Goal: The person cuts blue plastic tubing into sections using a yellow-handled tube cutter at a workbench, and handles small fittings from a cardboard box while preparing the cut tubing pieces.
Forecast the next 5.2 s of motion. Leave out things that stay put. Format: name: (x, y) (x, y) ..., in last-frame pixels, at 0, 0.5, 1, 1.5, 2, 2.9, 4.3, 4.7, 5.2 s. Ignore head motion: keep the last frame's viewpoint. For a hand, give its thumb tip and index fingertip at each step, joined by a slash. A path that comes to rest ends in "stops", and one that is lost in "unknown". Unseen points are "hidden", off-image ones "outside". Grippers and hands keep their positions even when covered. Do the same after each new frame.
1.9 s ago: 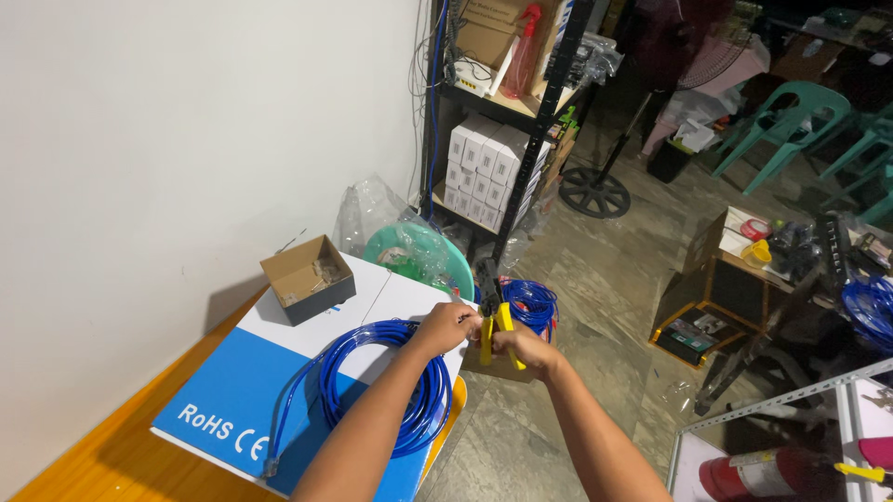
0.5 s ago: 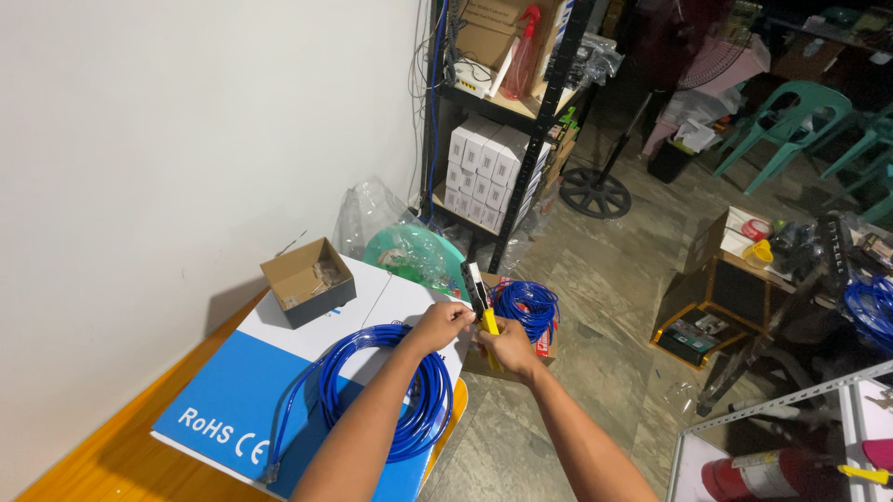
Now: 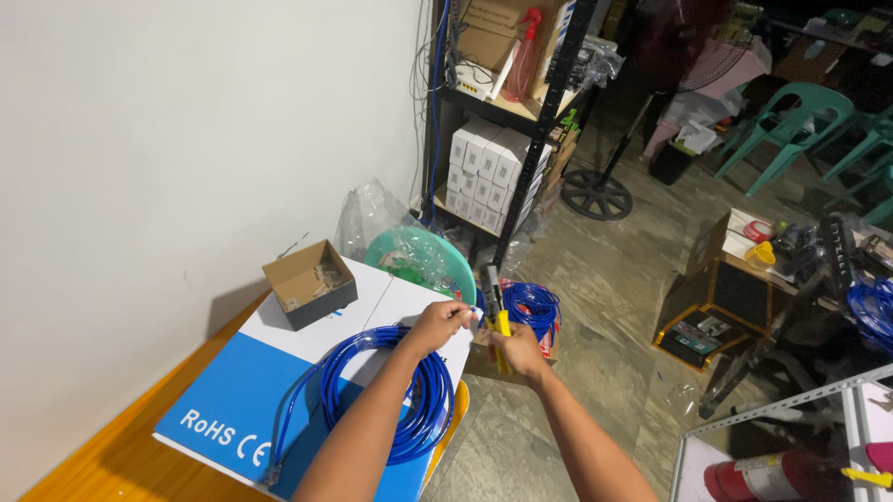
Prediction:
yellow-handled cutting tool: (498, 312) (500, 319) (460, 332) (454, 341) (448, 337) stops
left hand: (469, 315)/(475, 318) (463, 311)/(463, 288) (450, 305)/(445, 297) (444, 300)/(438, 294) (446, 303)/(440, 296) (453, 305)/(460, 299) stops
right hand: (491, 337)/(489, 342) (493, 356)/(522, 307) (464, 358)/(474, 302) (452, 358)/(464, 307) (458, 307)/(452, 295) (467, 303)/(465, 300) (472, 304)/(469, 297) (479, 304)/(470, 292) (464, 310)/(464, 301)

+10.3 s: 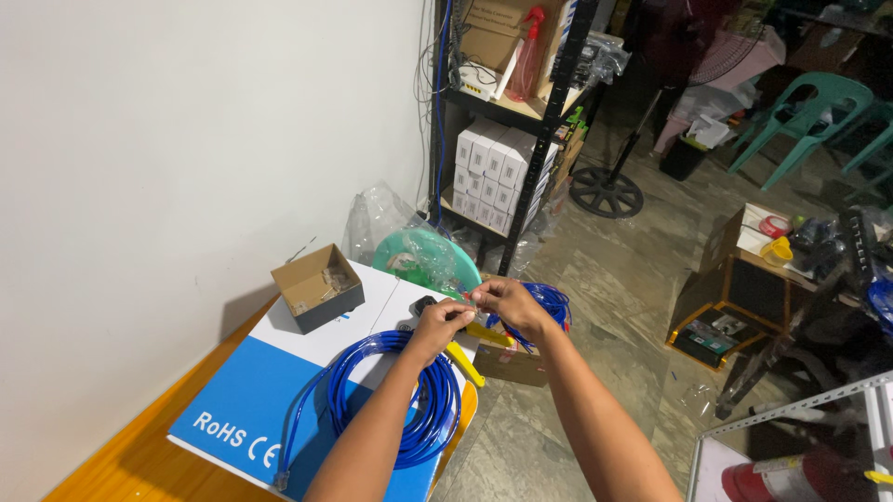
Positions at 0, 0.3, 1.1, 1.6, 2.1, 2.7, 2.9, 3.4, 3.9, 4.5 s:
right hand: (474, 297)/(471, 300) (478, 304)/(473, 295) (475, 301)/(475, 298) (475, 303)/(478, 306) (475, 301)/(475, 306) (472, 306)/(475, 304) (474, 303)/(475, 303) (477, 306)/(480, 301) (478, 297)/(485, 286) (470, 302)/(476, 302)

